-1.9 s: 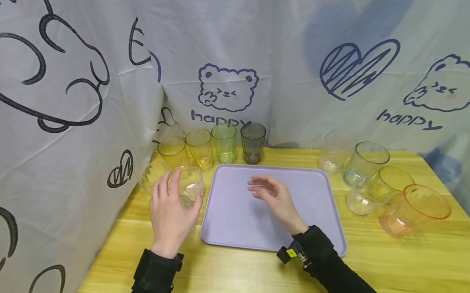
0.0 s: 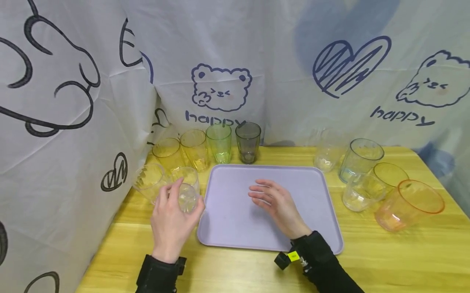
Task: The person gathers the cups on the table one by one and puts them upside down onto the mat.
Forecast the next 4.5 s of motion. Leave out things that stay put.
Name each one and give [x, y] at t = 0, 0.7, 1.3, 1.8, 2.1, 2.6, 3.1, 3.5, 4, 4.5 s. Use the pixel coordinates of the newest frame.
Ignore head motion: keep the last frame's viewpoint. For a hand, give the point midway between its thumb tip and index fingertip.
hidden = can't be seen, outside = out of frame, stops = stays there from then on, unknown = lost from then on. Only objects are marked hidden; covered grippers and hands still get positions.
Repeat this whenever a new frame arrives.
clear plastic cup: [183, 199] [245, 178] [259, 181] [270, 188] [272, 189] [279, 187] [290, 178] [297, 170] [303, 171] [307, 171]
left hand: [194, 187] [239, 167] [245, 170] [256, 174] [260, 175] [259, 175] [263, 179] [266, 186] [268, 193] [267, 195]
right hand: [256, 183] [275, 174] [273, 173] [273, 175] [275, 175] [280, 174] [288, 168] [291, 161] [295, 162] [297, 164]

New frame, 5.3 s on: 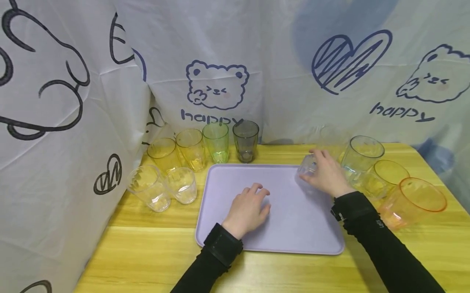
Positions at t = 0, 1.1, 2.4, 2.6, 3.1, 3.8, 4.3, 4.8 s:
clear plastic cup: [183, 185] [183, 185] [183, 185] [183, 185] [183, 185] [183, 180] [184, 179] [197, 167]
left hand: [265, 197] [246, 181] [202, 165] [198, 166] [195, 169] [191, 172] [190, 171] [204, 160]
right hand: [300, 163] [292, 161] [256, 180] [253, 182] [251, 186] [248, 187] [249, 186] [255, 185]

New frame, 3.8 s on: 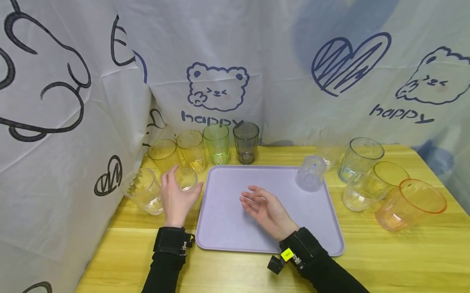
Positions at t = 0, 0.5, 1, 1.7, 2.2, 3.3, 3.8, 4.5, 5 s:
clear plastic cup: [184, 181] [184, 180] [198, 168] [240, 172] [255, 174] [271, 182] [276, 179] [276, 156] [277, 169]
left hand: [191, 173] [191, 173] [204, 161] [238, 164] [245, 163] [259, 170] [254, 168] [251, 177] [250, 187]
right hand: [249, 188] [250, 187] [255, 186] [268, 176] [272, 172] [274, 171] [280, 168] [271, 152] [267, 166]

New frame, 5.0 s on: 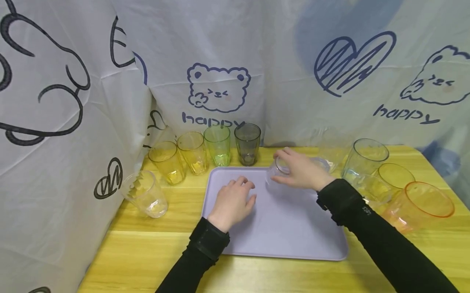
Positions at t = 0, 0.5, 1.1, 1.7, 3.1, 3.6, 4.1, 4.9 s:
left hand: [252, 189] [252, 191] [252, 192] [252, 193] [257, 182] [271, 186] [282, 189] [284, 192]
right hand: [269, 168] [270, 174] [273, 171] [278, 170] [286, 173] [305, 184] [337, 197] [366, 205]

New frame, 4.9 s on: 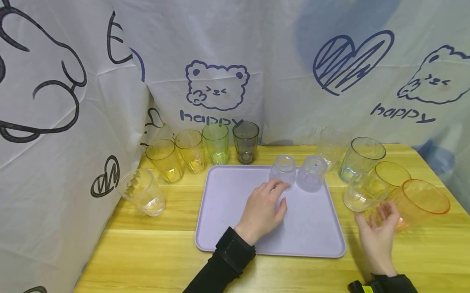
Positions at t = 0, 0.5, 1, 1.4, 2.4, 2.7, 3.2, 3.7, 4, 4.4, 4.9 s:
clear plastic cup: [364, 192] [364, 192] [361, 189] [357, 187] [344, 179] [321, 175] [290, 172] [282, 179] [280, 183] [279, 184] [276, 185]
left hand: [282, 190] [281, 191] [282, 190] [281, 190] [265, 175] [262, 174] [265, 177] [274, 183] [277, 185] stops
right hand: [363, 203] [366, 195] [359, 184] [350, 178] [338, 173] [320, 169] [296, 167] [290, 168] [288, 169] [286, 169] [283, 170]

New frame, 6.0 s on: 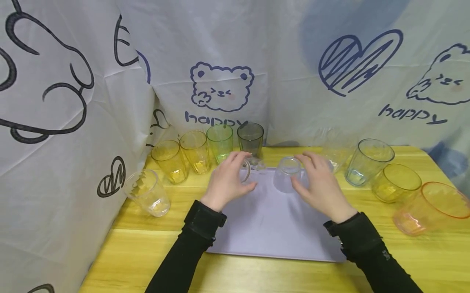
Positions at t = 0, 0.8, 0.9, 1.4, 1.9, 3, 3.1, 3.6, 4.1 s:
clear plastic cup: [250, 168] [257, 175] [257, 175] stops
left hand: [251, 169] [259, 170] [260, 170] [261, 168] [261, 167] [266, 162] [268, 164] [286, 174] [304, 175]
right hand: [290, 166] [285, 176] [285, 176] [285, 178] [285, 177] [288, 178] [290, 178] [304, 182] [340, 178]

